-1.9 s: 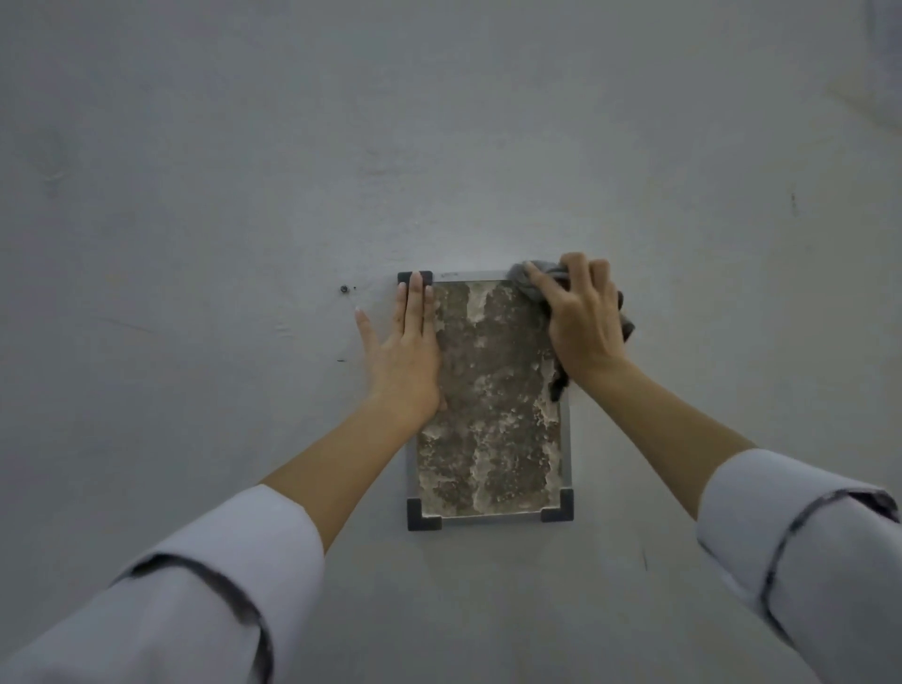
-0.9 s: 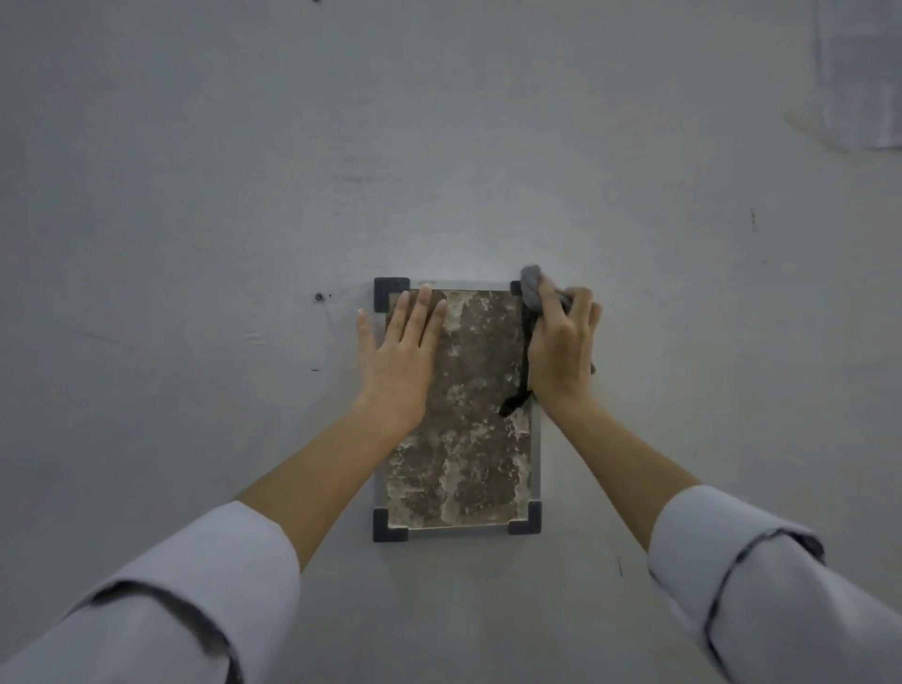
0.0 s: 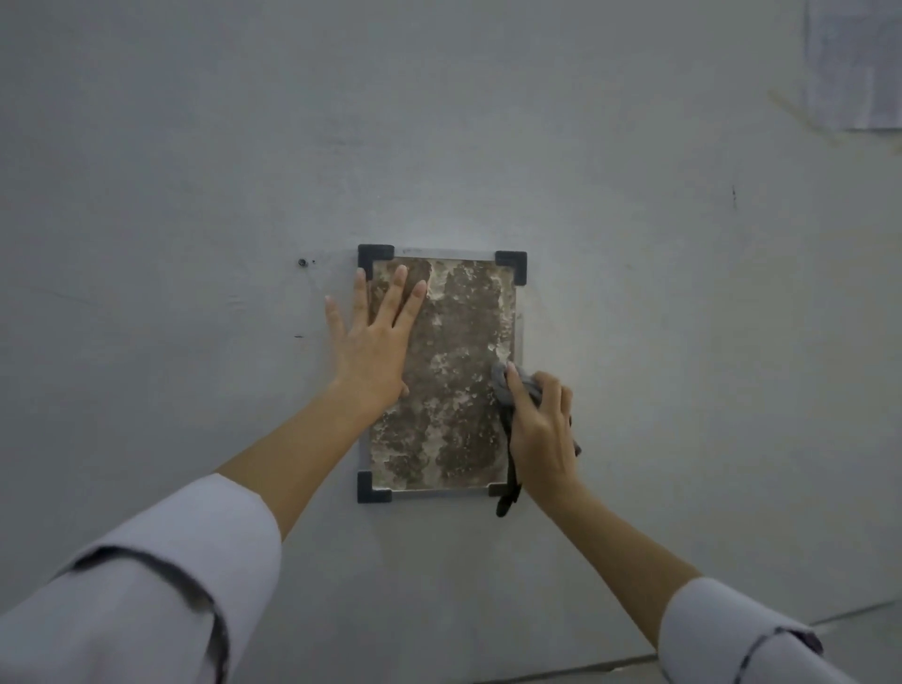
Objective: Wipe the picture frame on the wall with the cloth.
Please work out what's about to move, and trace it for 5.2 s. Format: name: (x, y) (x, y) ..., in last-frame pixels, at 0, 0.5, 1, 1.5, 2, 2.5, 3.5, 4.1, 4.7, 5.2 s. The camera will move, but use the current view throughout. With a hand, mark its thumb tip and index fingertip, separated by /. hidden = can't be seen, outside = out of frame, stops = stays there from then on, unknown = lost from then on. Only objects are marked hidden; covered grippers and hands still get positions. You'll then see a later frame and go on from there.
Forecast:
gray and black cloth: (524, 405) (522, 420) (481, 329) (434, 273) (431, 358) (456, 461) (453, 491) (564, 494) (567, 487) (543, 490)
left hand: (410, 386)/(414, 277) (401, 387)/(411, 300) (411, 403)/(366, 330) (414, 423)/(352, 357) (403, 443)/(358, 377) (388, 474)/(358, 395) (380, 489)/(378, 392) (429, 499)/(376, 393) (429, 484)/(386, 391) (443, 477)/(416, 372)
right hand: (524, 405)/(520, 364) (529, 437)/(517, 381) (471, 322)/(450, 278) (432, 268)/(402, 229) (407, 357)/(375, 328) (447, 476)/(396, 448) (443, 500)/(405, 492) (537, 507)/(503, 502) (549, 497)/(520, 492) (540, 500)/(523, 464)

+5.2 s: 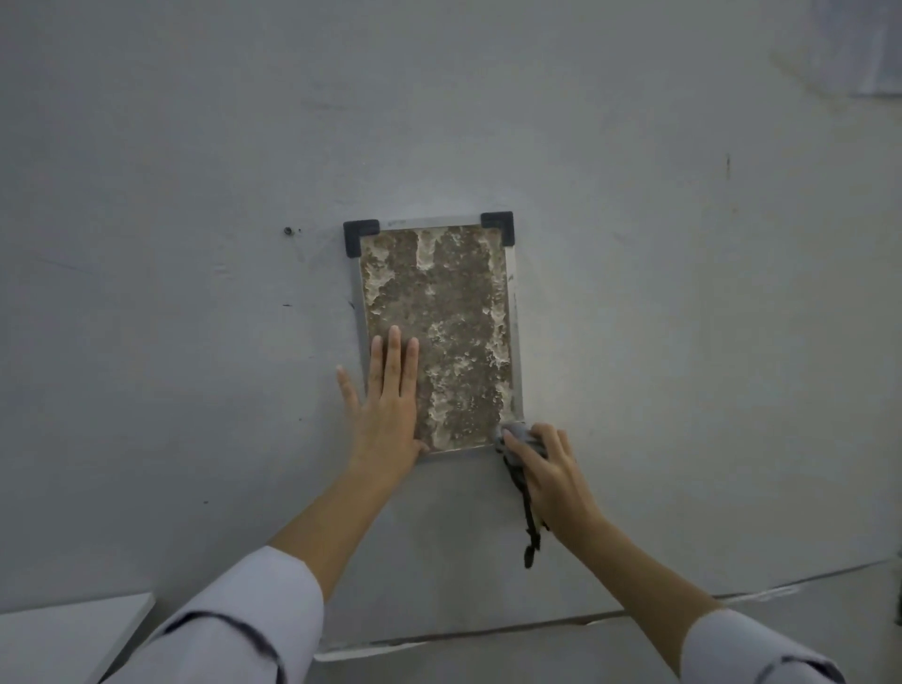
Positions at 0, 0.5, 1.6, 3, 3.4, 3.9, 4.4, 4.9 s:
gray and black cloth: (527, 456) (508, 281) (479, 391) (422, 273) (418, 327) (446, 270) (481, 339) (515, 257)
left hand: (430, 443)/(402, 340) (431, 449)/(404, 342) (383, 426)/(373, 328) (388, 393)/(343, 298) (379, 384)/(328, 294) (383, 390)/(350, 292) (393, 390)/(374, 284) (403, 393)/(393, 287)
right hand: (524, 466)/(508, 430) (498, 271)/(494, 240) (463, 394)/(439, 366) (409, 266)/(389, 243) (390, 327)/(374, 312) (425, 269)/(400, 246) (463, 343)/(441, 308) (505, 247)/(483, 219)

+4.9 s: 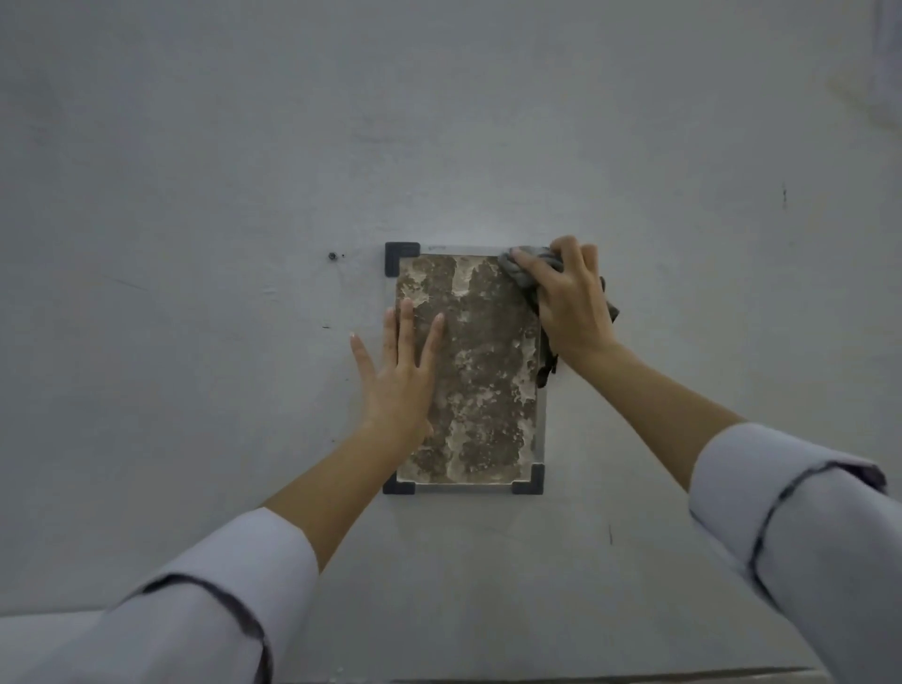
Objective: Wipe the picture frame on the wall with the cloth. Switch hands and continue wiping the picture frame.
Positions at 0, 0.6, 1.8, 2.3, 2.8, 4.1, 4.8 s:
gray and black cloth: (554, 286) (556, 329) (504, 438) (478, 463) (457, 469) (487, 536) (380, 332)
left hand: (435, 419)/(431, 314) (432, 417)/(432, 312) (395, 412)/(418, 322) (401, 427)/(403, 337) (402, 440)/(400, 349) (490, 506)/(472, 486) (385, 320)/(364, 286)
right hand: (545, 277)/(523, 249) (542, 322)/(525, 298) (488, 446)/(459, 413) (459, 469)/(428, 437) (442, 469)/(414, 434) (467, 474)/(456, 481) (491, 415)/(507, 331)

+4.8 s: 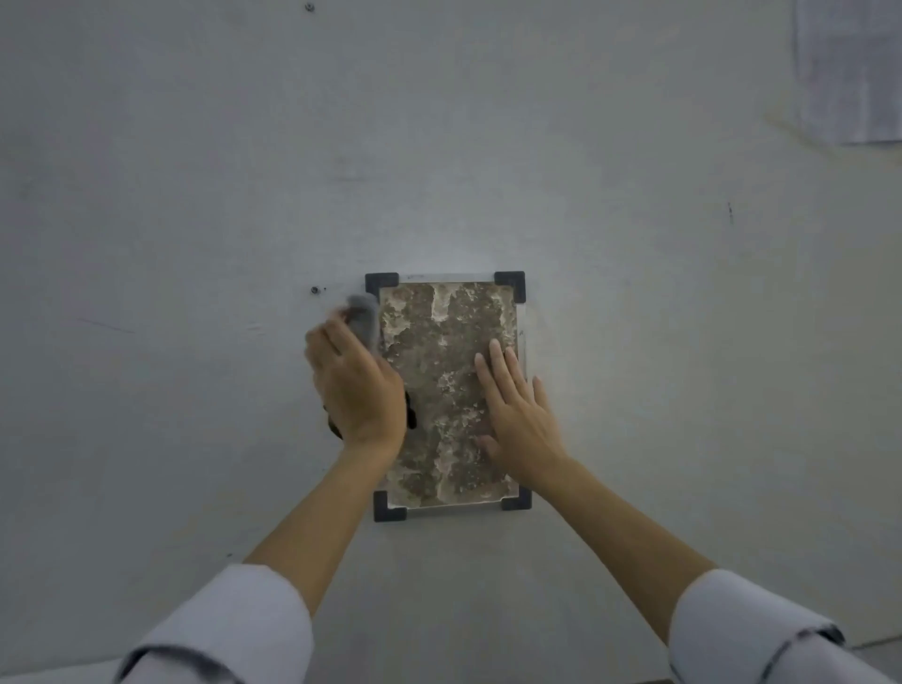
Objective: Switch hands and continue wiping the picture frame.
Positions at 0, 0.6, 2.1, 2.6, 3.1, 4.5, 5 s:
gray and black cloth: (364, 360) (413, 420) (417, 327) (438, 353) (455, 358) (417, 375) (395, 346)
left hand: (368, 348)/(347, 317) (431, 445)/(451, 398) (422, 334)/(450, 294) (459, 378)/(475, 326) (467, 363)/(502, 328) (456, 405)/(437, 356) (415, 356)/(432, 332)
right hand: (476, 433)/(486, 351) (484, 437)/(492, 358) (483, 437)/(496, 365) (478, 462)/(497, 370) (481, 469)/(499, 384) (476, 464)/(522, 443) (479, 462)/(522, 442)

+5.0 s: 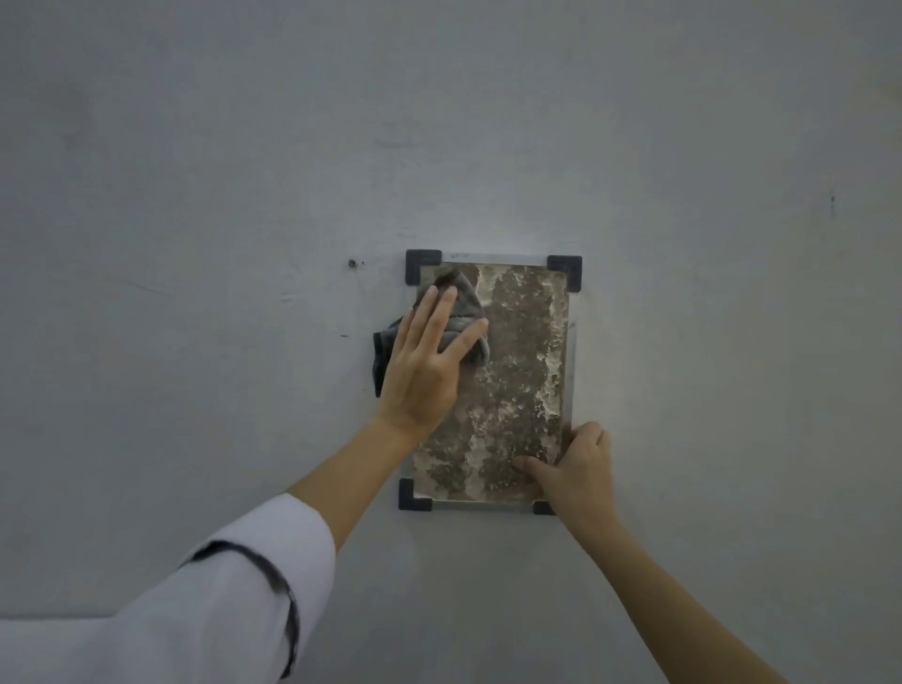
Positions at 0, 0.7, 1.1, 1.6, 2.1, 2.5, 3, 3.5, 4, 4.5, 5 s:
gray and black cloth: (433, 330) (423, 362) (417, 334) (406, 432) (396, 466) (396, 483) (388, 481) (419, 465) (456, 430) (464, 456) (498, 492)
left hand: (454, 342)/(474, 317) (457, 367)/(460, 326) (453, 339)/(454, 298) (435, 445)/(449, 410) (416, 482)/(438, 445) (411, 497)/(439, 466) (399, 494)/(432, 468) (438, 478)/(467, 451) (484, 436)/(501, 405) (495, 459)/(510, 442) (531, 500)/(547, 489)
right hand: (513, 462)/(562, 445) (512, 461)/(562, 446) (513, 463)/(562, 447) (517, 458)/(567, 442) (517, 458)/(566, 440) (516, 458)/(565, 439) (517, 459)/(567, 441) (532, 453)/(568, 444) (554, 440)/(567, 446) (545, 393)/(565, 322) (546, 400)/(552, 334)

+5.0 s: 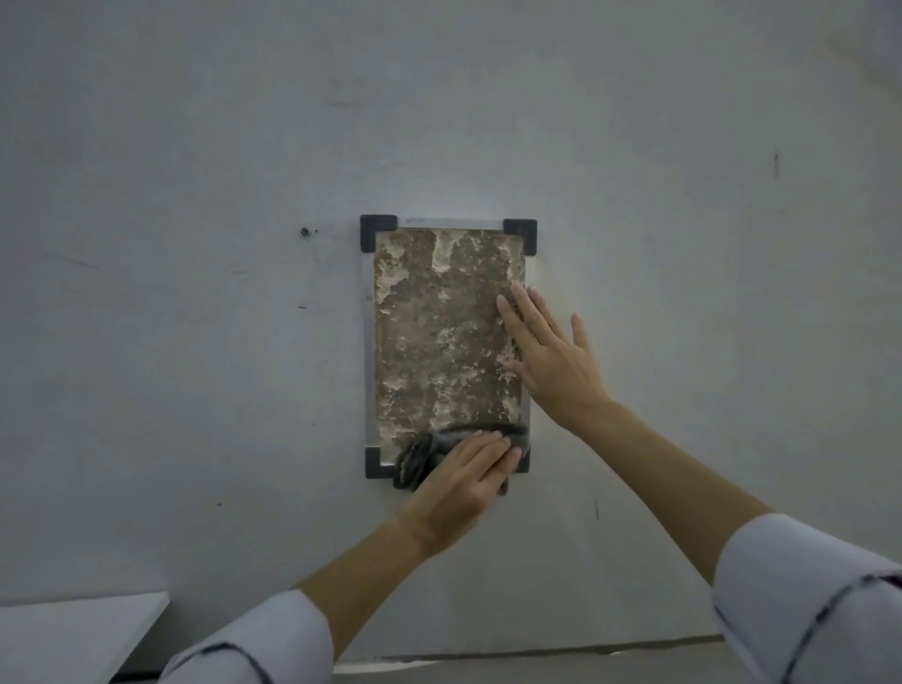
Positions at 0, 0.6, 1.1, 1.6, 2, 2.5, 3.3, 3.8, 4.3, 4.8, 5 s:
gray and black cloth: (461, 453) (464, 438) (470, 452) (448, 437) (419, 311) (389, 360) (368, 258) (425, 256) (473, 284) (472, 325) (453, 372)
left hand: (492, 457)/(509, 448) (489, 448)/(511, 434) (500, 472)/(520, 455) (469, 455)/(494, 435) (434, 330)/(456, 299) (417, 370)/(436, 345) (383, 271)/(402, 224) (444, 273)/(478, 227) (490, 310)/(535, 278) (492, 355)/(530, 323) (483, 409)/(518, 386)
right hand: (507, 363)/(510, 298) (511, 364)/(509, 298) (510, 363)/(509, 298) (511, 363)/(510, 300) (511, 363)/(509, 300) (513, 360)/(510, 298) (512, 358)/(510, 298) (478, 407)/(516, 321) (497, 412)/(514, 331) (543, 361)/(541, 314) (538, 371)/(530, 315)

